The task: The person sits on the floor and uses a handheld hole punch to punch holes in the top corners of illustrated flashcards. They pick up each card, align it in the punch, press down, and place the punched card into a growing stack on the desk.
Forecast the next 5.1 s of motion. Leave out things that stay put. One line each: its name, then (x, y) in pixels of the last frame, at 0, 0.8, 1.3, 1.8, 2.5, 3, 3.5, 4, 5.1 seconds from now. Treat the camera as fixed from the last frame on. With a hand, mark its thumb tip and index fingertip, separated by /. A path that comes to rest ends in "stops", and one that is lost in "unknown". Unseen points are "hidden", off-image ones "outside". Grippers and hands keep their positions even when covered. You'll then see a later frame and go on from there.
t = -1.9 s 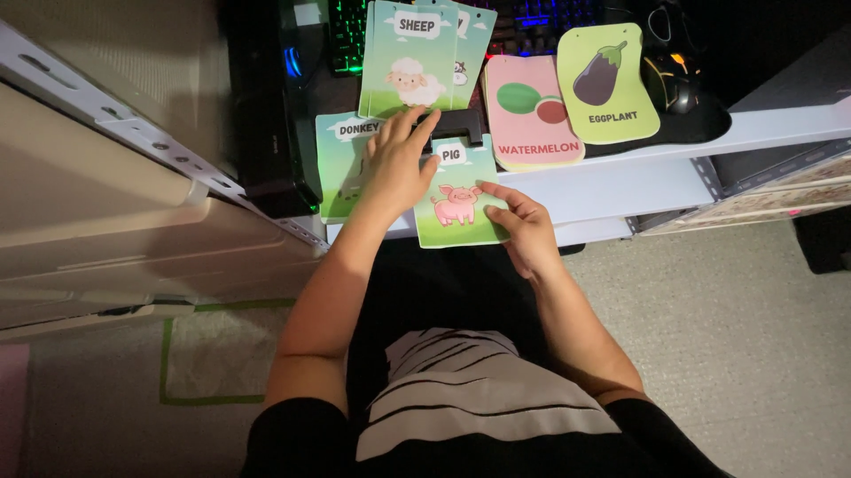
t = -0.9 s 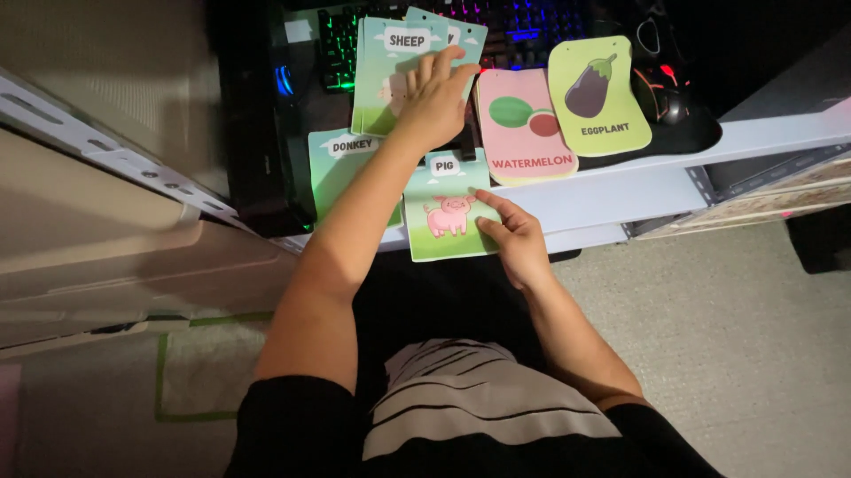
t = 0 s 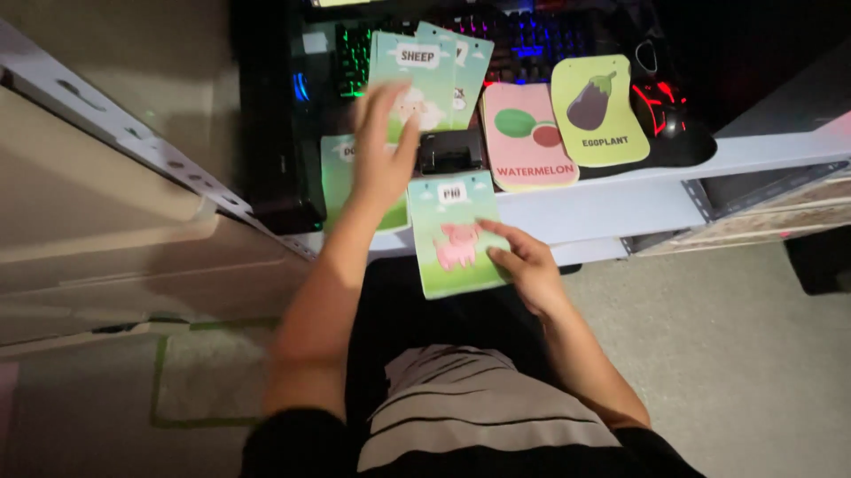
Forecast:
pig flashcard: (459, 235) (426, 75) (432, 84) stops
left hand: (412, 117)/(409, 85) (397, 236)/(402, 213) (399, 238)/(403, 209) (398, 242)/(398, 208) (400, 239)/(401, 214) (405, 236)/(400, 211) stops
right hand: (490, 250)/(481, 225) (446, 106)/(443, 78) (404, 242)/(404, 222) (401, 233)/(399, 213) (408, 230)/(400, 219) (411, 229)/(399, 220) stops

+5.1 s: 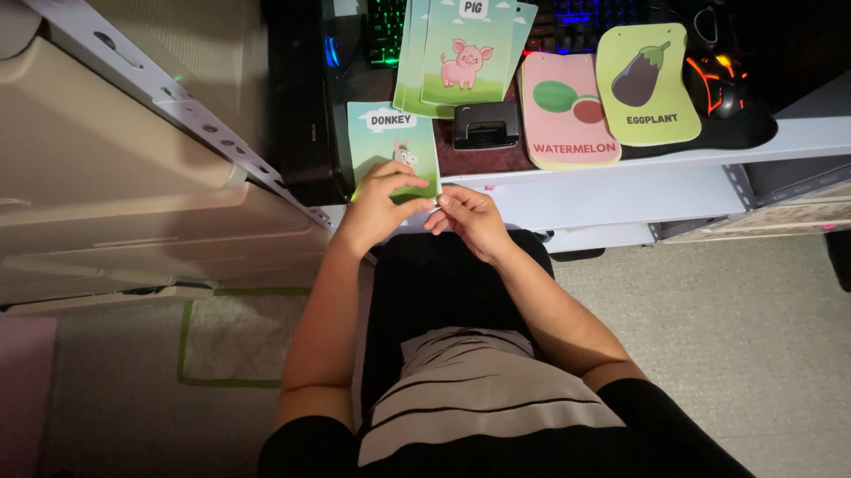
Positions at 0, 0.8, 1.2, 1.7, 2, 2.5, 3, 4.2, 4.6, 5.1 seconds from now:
donkey flashcard: (394, 154) (456, 226) (493, 240) (471, 251) (466, 267) (467, 268) (470, 267) (473, 263) (473, 223) (481, 205)
left hand: (431, 204)/(427, 186) (489, 284)/(482, 283) (497, 305)/(484, 278) (465, 250)/(450, 216) (456, 241)/(449, 226) (446, 233)/(438, 211) (446, 232)/(440, 212) (459, 237)/(455, 207) (452, 223)/(425, 173) (465, 201)/(441, 169)
right hand: (443, 198)/(431, 194) (513, 211)/(443, 232) (543, 250)/(451, 229) (449, 286)/(466, 223) (462, 280)/(467, 236) (464, 244)/(464, 242) (460, 245)/(468, 238) (496, 209)/(490, 225) (512, 207)/(503, 202) (511, 217)/(512, 190)

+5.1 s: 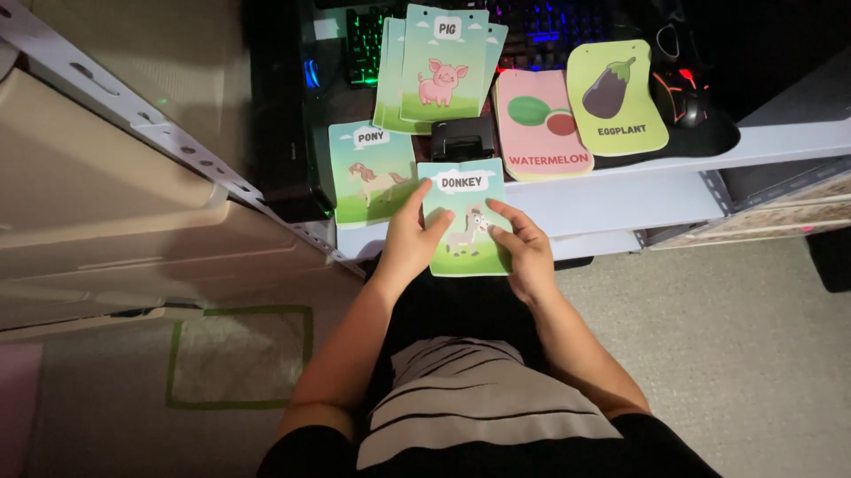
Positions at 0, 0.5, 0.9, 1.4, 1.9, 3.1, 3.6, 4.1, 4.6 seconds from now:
donkey flashcard: (465, 218) (471, 210) (470, 214) (465, 215) (468, 212) (468, 203) stops
left hand: (449, 214)/(426, 184) (441, 196)/(426, 172) (438, 204)/(432, 176) (440, 212)/(435, 175) (443, 201)/(433, 171) (452, 197)/(432, 164) (435, 180)/(427, 139) (458, 149)/(464, 110) (460, 144)/(460, 117)
right hand: (495, 228)/(495, 203) (505, 217)/(501, 189) (504, 220)/(504, 188) (497, 230)/(497, 196) (502, 220)/(502, 189) (501, 208)/(501, 179) (501, 205)/(501, 178) (498, 201)/(501, 172) (495, 191)/(495, 165)

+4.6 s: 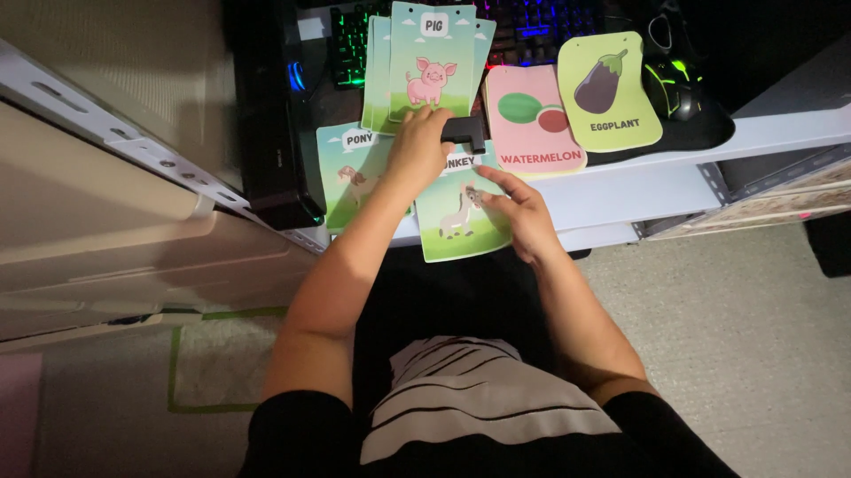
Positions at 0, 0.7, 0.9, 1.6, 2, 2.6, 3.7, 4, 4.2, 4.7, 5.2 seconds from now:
donkey flashcard: (460, 203) (460, 200) (461, 200) (455, 197) (455, 197) (455, 196) (429, 59) (420, 78) stops
pony flashcard: (360, 175) (360, 175) (360, 175) (360, 175) (360, 175) (360, 175) (360, 175) (369, 173) (370, 175) (368, 176) (385, 206)
left hand: (451, 146)/(450, 119) (443, 144)/(452, 111) (443, 144)/(452, 111) (443, 142)/(452, 109) (441, 143)/(447, 112) (443, 254)/(433, 245) (396, 104)/(386, 73) (410, 226)/(412, 188) (403, 229)/(418, 202) (403, 217)/(411, 196) (429, 243)/(433, 235)
right hand: (488, 194)/(488, 167) (486, 188)/(483, 163) (485, 188)/(482, 162) (484, 151)/(476, 120) (477, 148)/(464, 122) (481, 165)/(466, 122) (542, 248)/(541, 232) (523, 255)/(517, 243) (468, 254)/(461, 243) (408, 223)/(405, 208) (448, 222)/(423, 233)

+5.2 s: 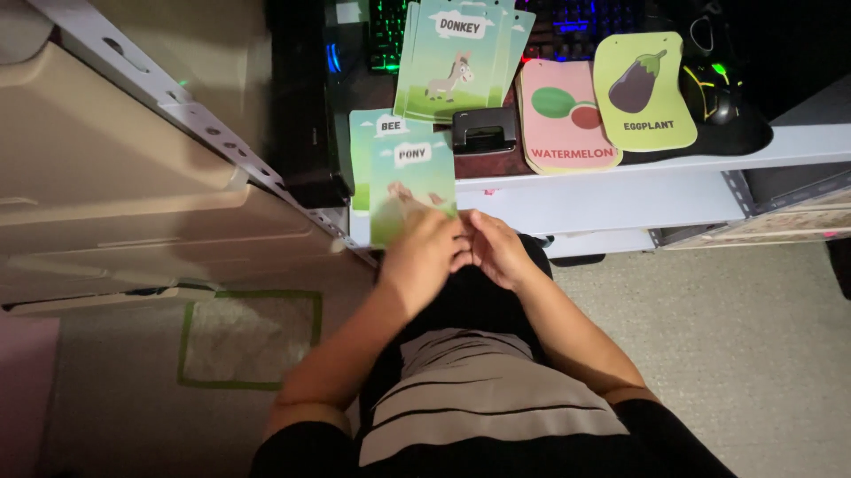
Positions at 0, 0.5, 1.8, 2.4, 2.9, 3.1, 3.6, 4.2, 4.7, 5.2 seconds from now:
pony flashcard: (412, 190) (458, 218) (501, 258) (488, 263) (490, 276) stops
left hand: (451, 231)/(455, 224) (458, 230)/(460, 216) (463, 205)/(464, 183) (455, 218)/(468, 203) (469, 231)/(470, 214) (469, 233)/(472, 215) (469, 231)/(475, 215) (468, 231)/(472, 216) stops
right hand: (471, 212)/(444, 222) (496, 243)/(487, 237) (549, 243)/(521, 231) (471, 272)/(477, 240) (487, 265)/(475, 246) (502, 250)/(487, 247) (497, 245)/(487, 246) (496, 245)/(487, 247) (492, 244)/(484, 251) (506, 222)/(500, 224)

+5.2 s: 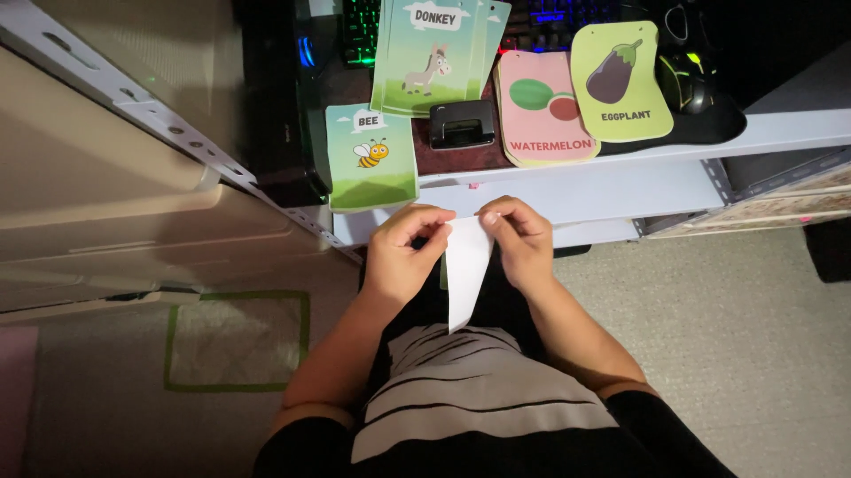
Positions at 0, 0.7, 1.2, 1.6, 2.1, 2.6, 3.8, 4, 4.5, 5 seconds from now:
pony flashcard: (467, 268) (453, 234) (466, 210) (465, 198) (470, 195) (471, 195) (464, 194) (466, 193) stops
left hand: (445, 225)/(450, 212) (431, 206)/(433, 185) (433, 181)/(417, 140) (436, 171)/(428, 156) (436, 172)/(432, 160) (432, 168)/(431, 151) (451, 122)/(454, 95) (448, 123)/(450, 95) (454, 138)/(451, 97) (454, 136)/(448, 105)
right hand: (486, 212)/(481, 215) (452, 265)/(473, 204) (492, 222)/(485, 205) (500, 208)/(490, 203) (505, 202)/(490, 203) (509, 195)/(497, 195) (498, 195)/(487, 201) stops

